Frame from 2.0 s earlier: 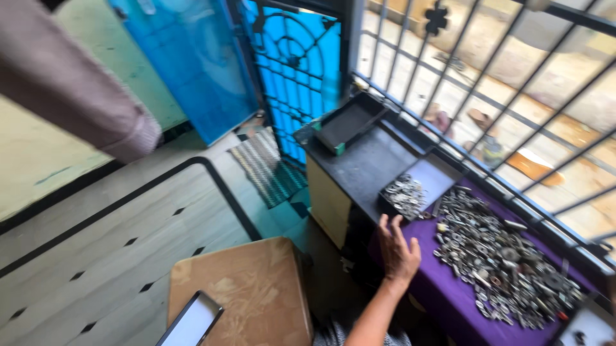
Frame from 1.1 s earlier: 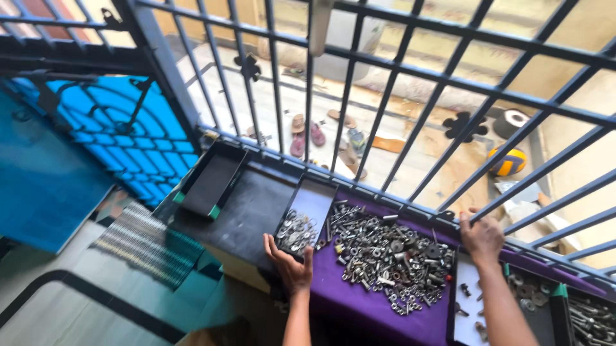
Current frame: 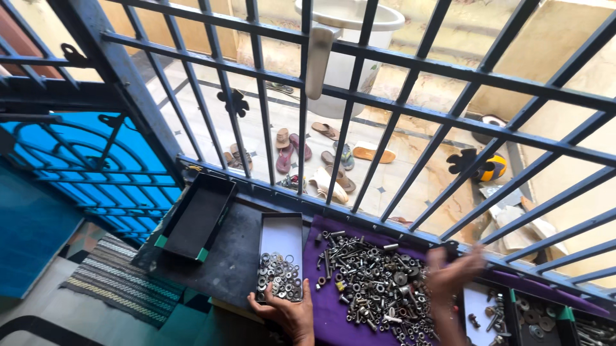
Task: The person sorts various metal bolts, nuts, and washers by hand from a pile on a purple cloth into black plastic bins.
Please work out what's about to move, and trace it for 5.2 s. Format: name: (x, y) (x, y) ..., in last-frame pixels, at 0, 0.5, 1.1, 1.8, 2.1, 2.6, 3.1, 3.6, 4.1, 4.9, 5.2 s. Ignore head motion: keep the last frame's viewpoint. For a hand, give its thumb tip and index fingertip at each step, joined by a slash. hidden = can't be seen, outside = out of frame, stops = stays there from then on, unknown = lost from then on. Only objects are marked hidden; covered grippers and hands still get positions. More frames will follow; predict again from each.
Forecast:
white-lined tray of washers: (281, 258) (289, 255) (294, 260) (293, 261) (281, 265) (278, 263) (280, 268) (288, 267) (290, 255) (301, 270) (292, 272)
left hand: (308, 281)/(268, 284) (313, 279)/(273, 276) (310, 278)/(277, 272) (311, 279)/(277, 273) (311, 277)/(277, 271) (314, 275)/(280, 270) (315, 275)/(283, 269) (317, 269)/(276, 264) (312, 274)/(259, 264) (320, 282)/(269, 281) (317, 277)/(273, 276)
right hand: (438, 250)/(478, 247) (320, 250)/(323, 231) (356, 284)/(360, 264) (352, 294)/(364, 266) (336, 267)/(340, 244) (334, 254)/(336, 235) (333, 253)/(336, 233) (330, 244)/(336, 222) (316, 245)/(321, 231) (325, 249)/(328, 239) (324, 252)/(330, 238)

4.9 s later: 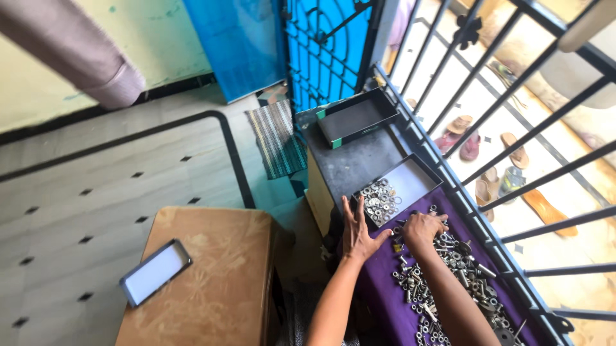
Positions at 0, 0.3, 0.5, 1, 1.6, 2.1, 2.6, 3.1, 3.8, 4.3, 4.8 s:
left hand: (392, 231)/(358, 195) (394, 225)/(364, 194) (392, 227)/(366, 192) (389, 224)/(366, 191) (389, 226)/(363, 193) (390, 223)/(362, 191) (391, 222)/(362, 191) (391, 221)/(363, 192) (389, 223)/(363, 193) (378, 216)/(360, 193) (375, 210)/(360, 188)
right hand: (413, 222)/(424, 218) (410, 224)/(426, 219) (414, 223)/(429, 219) (416, 220)/(430, 217) (417, 225)/(434, 217) (414, 225)/(430, 218) (413, 225)/(430, 217) (413, 224)/(430, 216) (413, 229)/(430, 218) (406, 224)/(421, 219) (387, 220)/(407, 209)

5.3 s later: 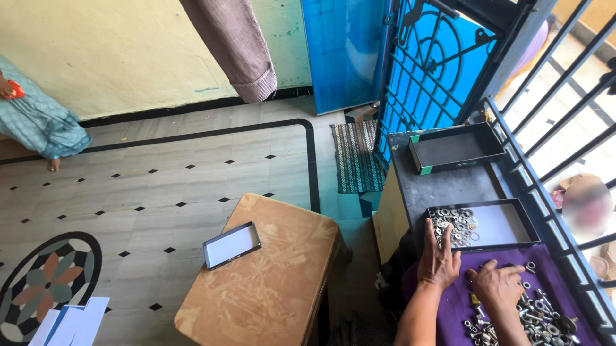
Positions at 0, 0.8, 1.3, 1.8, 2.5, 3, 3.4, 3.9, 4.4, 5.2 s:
white-lined tray of washers: (481, 226) (484, 227) (480, 223) (476, 214) (485, 237) outside outside outside outside outside
left hand: (460, 253)/(446, 225) (460, 258)/(448, 229) (455, 266)/(440, 227) (448, 263)/(449, 205) (438, 258)/(438, 217) outside outside outside outside outside
right hand: (468, 268)/(497, 264) (458, 297)/(495, 275) (455, 302)/(496, 269) (448, 302)/(510, 285) (474, 304)/(555, 290) outside outside outside outside outside

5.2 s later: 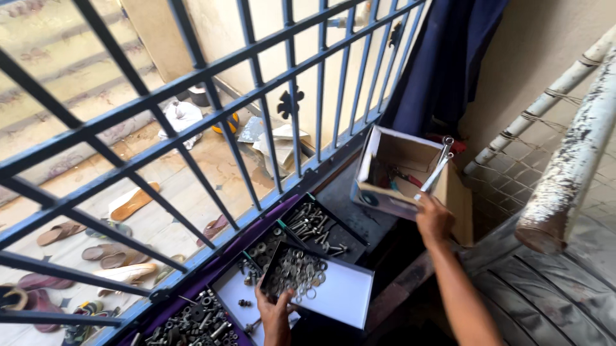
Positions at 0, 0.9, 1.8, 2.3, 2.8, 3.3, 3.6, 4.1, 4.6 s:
white-lined tray of washers: (316, 284) (351, 199) (341, 222) stops
open blue cardboard box with tools: (404, 176) (400, 159) (385, 160) hidden hidden hidden hidden hidden hidden
left hand: (291, 291)/(268, 274) (333, 193)/(305, 182) (219, 307)/(219, 297) outside outside outside outside outside outside
right hand: (419, 204)/(419, 194) (396, 187)/(402, 174) (365, 185)/(377, 157) (183, 320)/(171, 311) outside outside outside outside outside

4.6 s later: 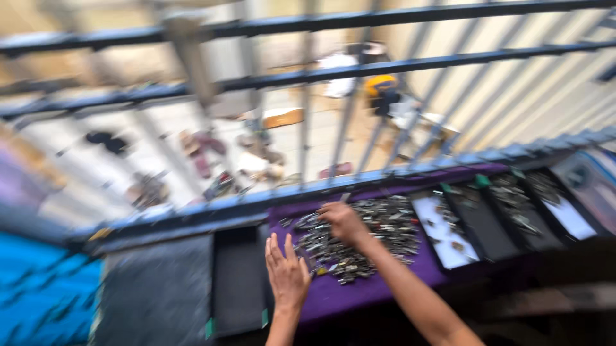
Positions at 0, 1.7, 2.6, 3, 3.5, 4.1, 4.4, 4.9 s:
silver hex nut: hidden hidden hidden hidden (358, 255) (374, 239) (316, 251) (254, 262)
left hand: (300, 257)/(282, 237) (341, 265)/(317, 239) (316, 252)/(292, 232) (313, 248)/(286, 230) (305, 261)/(289, 242) (288, 264)/(284, 246) (298, 267)/(285, 249) (295, 278)/(285, 251)
right hand: (333, 221)/(322, 219) (371, 244)/(397, 239) (349, 263)/(359, 249) (353, 260)/(361, 243) (352, 255)/(357, 252) (373, 243)/(378, 240) (322, 253)/(320, 246) (285, 242)/(281, 234)

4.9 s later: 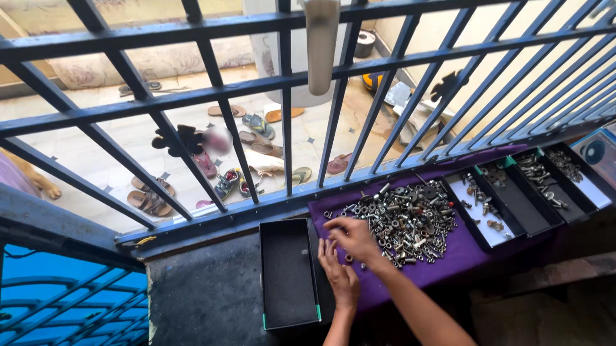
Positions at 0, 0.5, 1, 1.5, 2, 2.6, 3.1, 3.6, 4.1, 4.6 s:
rusty brown nut: (349, 258) (345, 258) (312, 245) (306, 237) (300, 229) stops
steel hex nut: hidden hidden hidden hidden hidden hidden (364, 239) (342, 237) (282, 268) (273, 275)
left hand: (343, 266)/(330, 241) (339, 271)/(326, 242) (351, 259)/(332, 242) (341, 270)/(333, 242) (339, 271)/(330, 244) (340, 272)/(330, 243) (343, 271)/(333, 244) (344, 270)/(332, 245) (337, 245)/(322, 235) (329, 241)/(319, 225)
right hand: (332, 232)/(327, 224) (349, 267)/(345, 255) (320, 252)/(316, 233) (405, 183)/(403, 182) (448, 118)/(433, 100) (428, 134)/(424, 127) (360, 245)/(364, 239) (340, 243)/(341, 236) (327, 250)/(321, 242) (389, 224)/(385, 219)

